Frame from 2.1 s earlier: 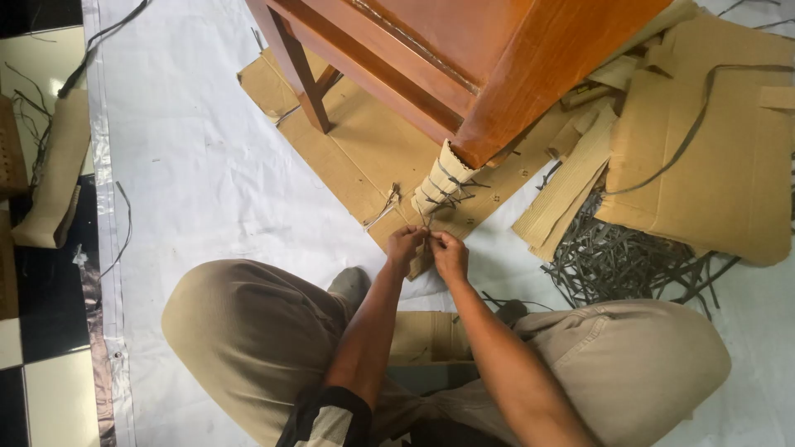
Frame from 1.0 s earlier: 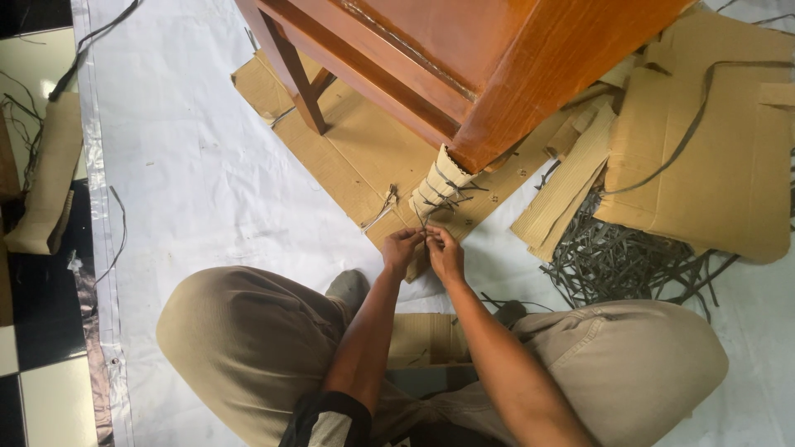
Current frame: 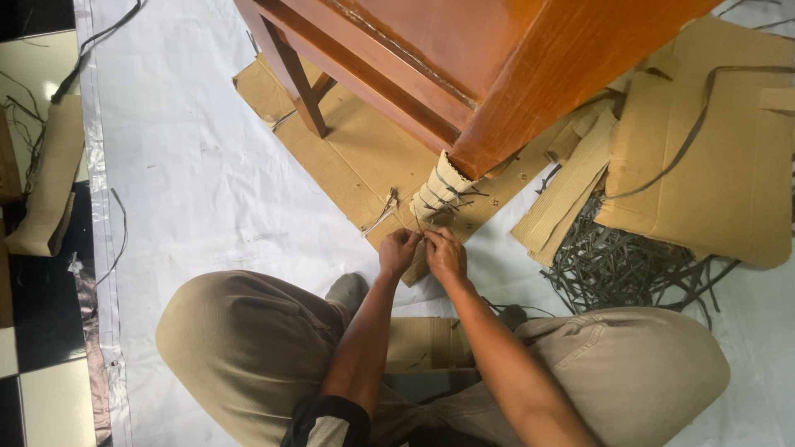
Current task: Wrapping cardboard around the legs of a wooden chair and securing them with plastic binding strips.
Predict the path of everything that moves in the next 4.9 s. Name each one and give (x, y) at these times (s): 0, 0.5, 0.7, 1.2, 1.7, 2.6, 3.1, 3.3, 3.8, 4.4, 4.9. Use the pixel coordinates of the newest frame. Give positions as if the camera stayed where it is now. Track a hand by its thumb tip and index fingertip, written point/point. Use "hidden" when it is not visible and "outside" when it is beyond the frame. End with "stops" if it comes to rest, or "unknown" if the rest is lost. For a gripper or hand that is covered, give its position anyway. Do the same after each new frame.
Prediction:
left hand: (421, 234)/(417, 242) (425, 231)/(426, 226) (425, 229)/(425, 229) (427, 232)/(426, 228) (424, 236)/(423, 234) (407, 224)/(401, 229) (404, 221)/(400, 225) (405, 222)/(410, 218) (408, 229)/(421, 221) (428, 226)/(425, 229) (426, 220)/(424, 217)
right hand: (429, 241)/(422, 233) (430, 238)/(427, 236) (430, 236)/(430, 234) (432, 235)/(430, 231) (432, 239)/(426, 231) (446, 227)/(444, 224) (452, 223)/(451, 221) (450, 225)/(448, 222) (432, 229)/(429, 220) stops

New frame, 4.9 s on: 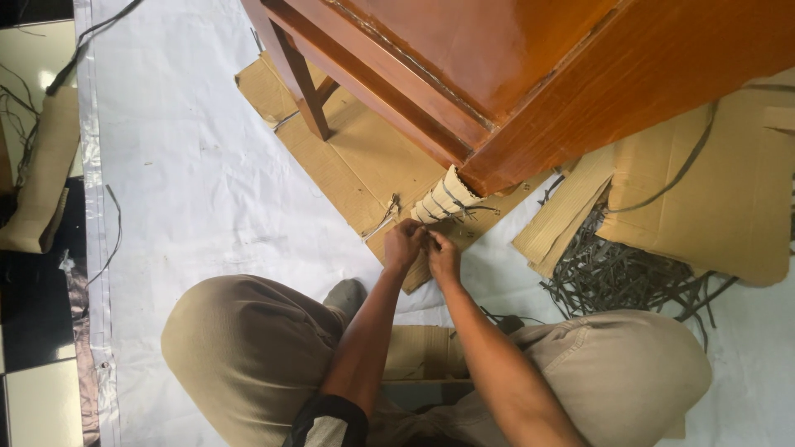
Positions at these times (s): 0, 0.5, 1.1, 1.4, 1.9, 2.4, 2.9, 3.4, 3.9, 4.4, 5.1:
wooden chair: (466, 71) (466, 71) (466, 71) (466, 71) (466, 71) (466, 71) (466, 71) (466, 71) (466, 71) (466, 71) (459, 21)
dark plastic binding strip: (424, 227) (422, 225) (423, 225) (420, 225) (418, 222) (419, 218) (421, 219) (421, 224) (420, 228) (465, 259) (465, 259)
left hand: (423, 231)/(422, 228) (421, 228)/(419, 229) (419, 234)/(424, 226) (418, 232)/(418, 225) (414, 224)/(412, 222) (409, 213)/(408, 212) (413, 213)/(410, 212) (417, 224)/(411, 216) (408, 226)/(407, 219) (313, 82)/(312, 73) (280, 19)/outside
right hand: (426, 238)/(422, 233) (426, 228)/(429, 230) (426, 231)/(427, 227) (424, 235)/(422, 229) (429, 233)/(431, 228) (436, 233)/(439, 231) (436, 239)/(437, 237) (439, 251)/(441, 247) (448, 250)/(448, 245) (549, 170)/(555, 160) (568, 160)/(540, 141)

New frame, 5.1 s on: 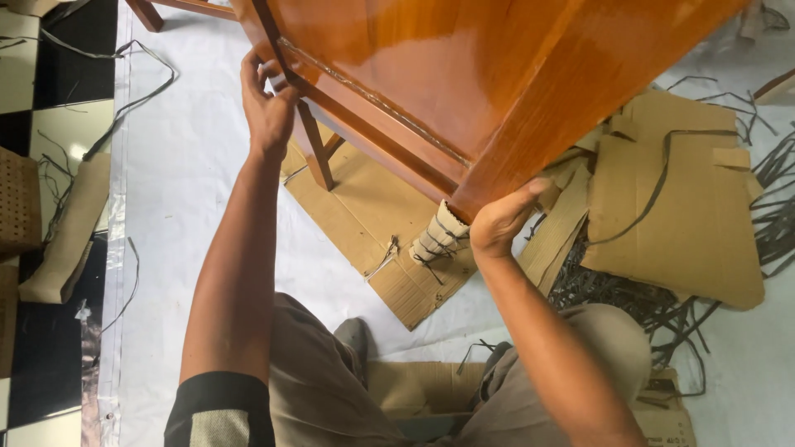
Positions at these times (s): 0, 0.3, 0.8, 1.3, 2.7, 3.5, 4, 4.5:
wooden chair: (435, 84) (436, 85) (434, 78) (413, 72) (421, 83) (420, 96) (406, 100) (404, 90)
large flat cardboard mat: (385, 217) (385, 217) (385, 217) (385, 217) (388, 230) (391, 246) (389, 252) (398, 234)
left hand: (296, 92)/(273, 46) (253, 70)/(270, 56) (222, 33)/(269, 52) (211, 58)/(244, 91) (337, 245)/(333, 256) (346, 272)/(350, 282) (346, 283)/(353, 292) (388, 276)/(397, 285)
right hand: (535, 186)/(514, 173) (532, 196)/(525, 161) (545, 165)/(506, 150) (554, 141)/(511, 144) (572, 164)/(589, 137) (592, 180)/(593, 145) (603, 165)/(598, 128) (642, 104)/(653, 85)

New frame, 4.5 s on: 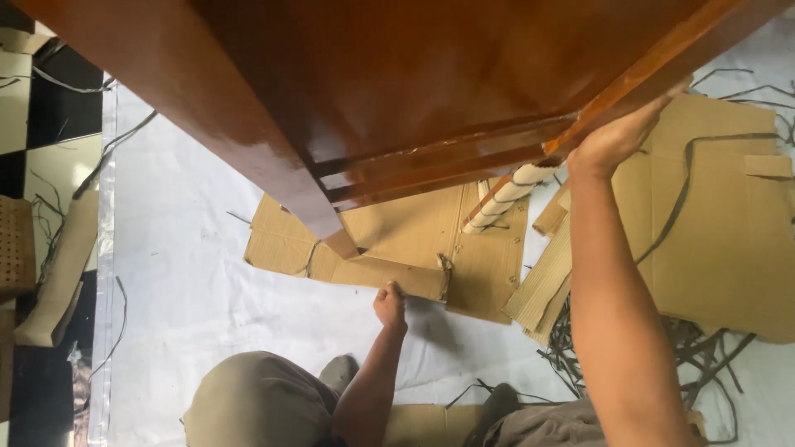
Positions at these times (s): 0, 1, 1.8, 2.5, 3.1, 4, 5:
wooden chair: (397, 93) (450, 105) (447, 113) (455, 115) (445, 124) (438, 128) (435, 114)
large flat cardboard mat: (404, 236) (426, 208) (422, 196) (421, 204) (414, 216) (408, 221) (408, 221)
dark plastic binding strip: (311, 256) (311, 256) (311, 256) (311, 256) (311, 256) (387, 252) (486, 249)
left hand: (390, 283)/(400, 292) (392, 280)/(396, 287) (326, 260)/(330, 272) (335, 281)/(336, 291) (352, 293)/(313, 289) (393, 286)/(397, 266) (492, 280)/(490, 279)
right hand: (665, 104)/(679, 80) (611, 157)/(596, 146) (409, 215)/(441, 191) (422, 221)/(454, 209) (427, 243)/(463, 239) (429, 248)/(460, 237) (501, 268)/(485, 276)

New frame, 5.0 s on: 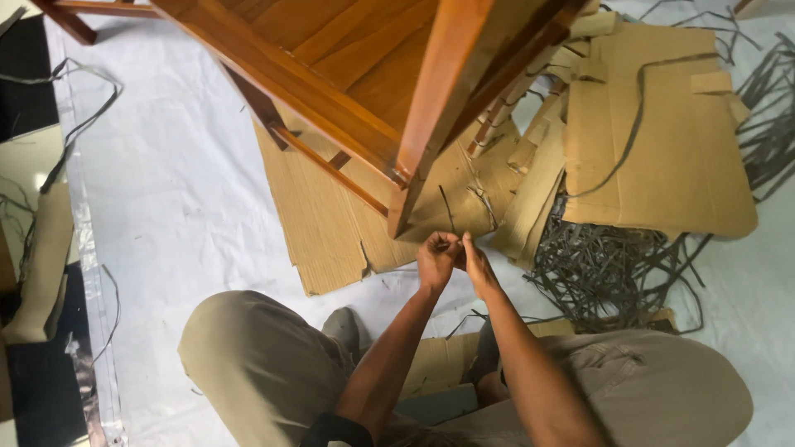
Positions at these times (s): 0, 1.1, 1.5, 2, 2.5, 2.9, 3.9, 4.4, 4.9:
dark plastic binding strip: (448, 214) (474, 231) (461, 212) (418, 213) (440, 197) (409, 198) (401, 191) (411, 170) (376, 174)
narrow cardboard wrapping piece: (532, 199) (532, 199) (509, 187) (467, 201) (434, 226) (382, 222) (382, 211) (386, 206) (388, 204)
left hand: (458, 242)/(456, 242) (429, 257)/(427, 251) (423, 254)/(423, 248) (416, 236)/(412, 222) (431, 238)/(416, 221) (371, 223)/(372, 218) (410, 208)/(388, 197) (419, 196)/(387, 194) (423, 195)/(381, 183)
right hand: (465, 229)/(453, 241) (495, 249)/(493, 240) (474, 241)/(471, 233) (442, 212)/(442, 205) (476, 199)/(476, 189) (432, 197)/(435, 188) (449, 190)/(427, 191) (449, 184)/(441, 182) (421, 197)/(412, 197)

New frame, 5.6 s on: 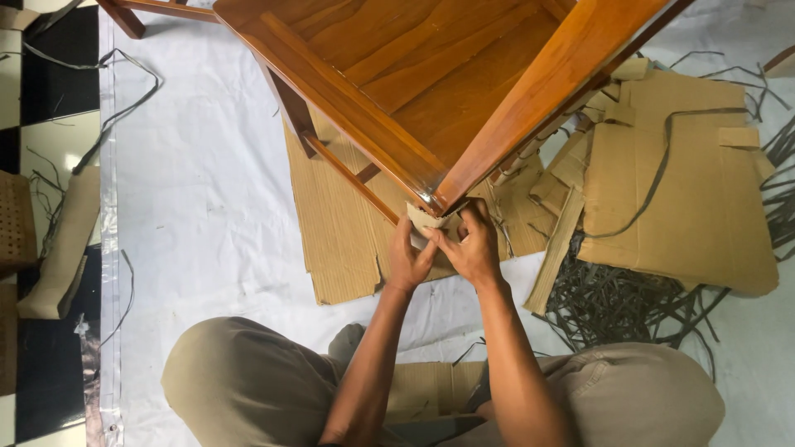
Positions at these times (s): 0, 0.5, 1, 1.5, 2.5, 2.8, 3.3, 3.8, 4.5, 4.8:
dark plastic binding strip: (460, 209) (459, 210) (391, 218) (386, 215) (410, 236) stops
left hand: (438, 232)/(428, 218) (434, 239)/(428, 208) (423, 250)/(424, 203) (411, 214)/(408, 206) (419, 229)/(418, 230) (422, 231)/(420, 232) (418, 238)/(417, 242) (419, 246)/(417, 248) (413, 238)/(416, 232) (416, 238)/(419, 241)
right hand: (426, 229)/(450, 218) (418, 232)/(438, 214) (413, 237)/(431, 209) (413, 228)/(433, 211) (427, 233)/(445, 229) (432, 240)/(432, 240) (425, 238)/(421, 236) (419, 234)/(418, 237) (422, 236)/(421, 237) (428, 244)/(431, 241)

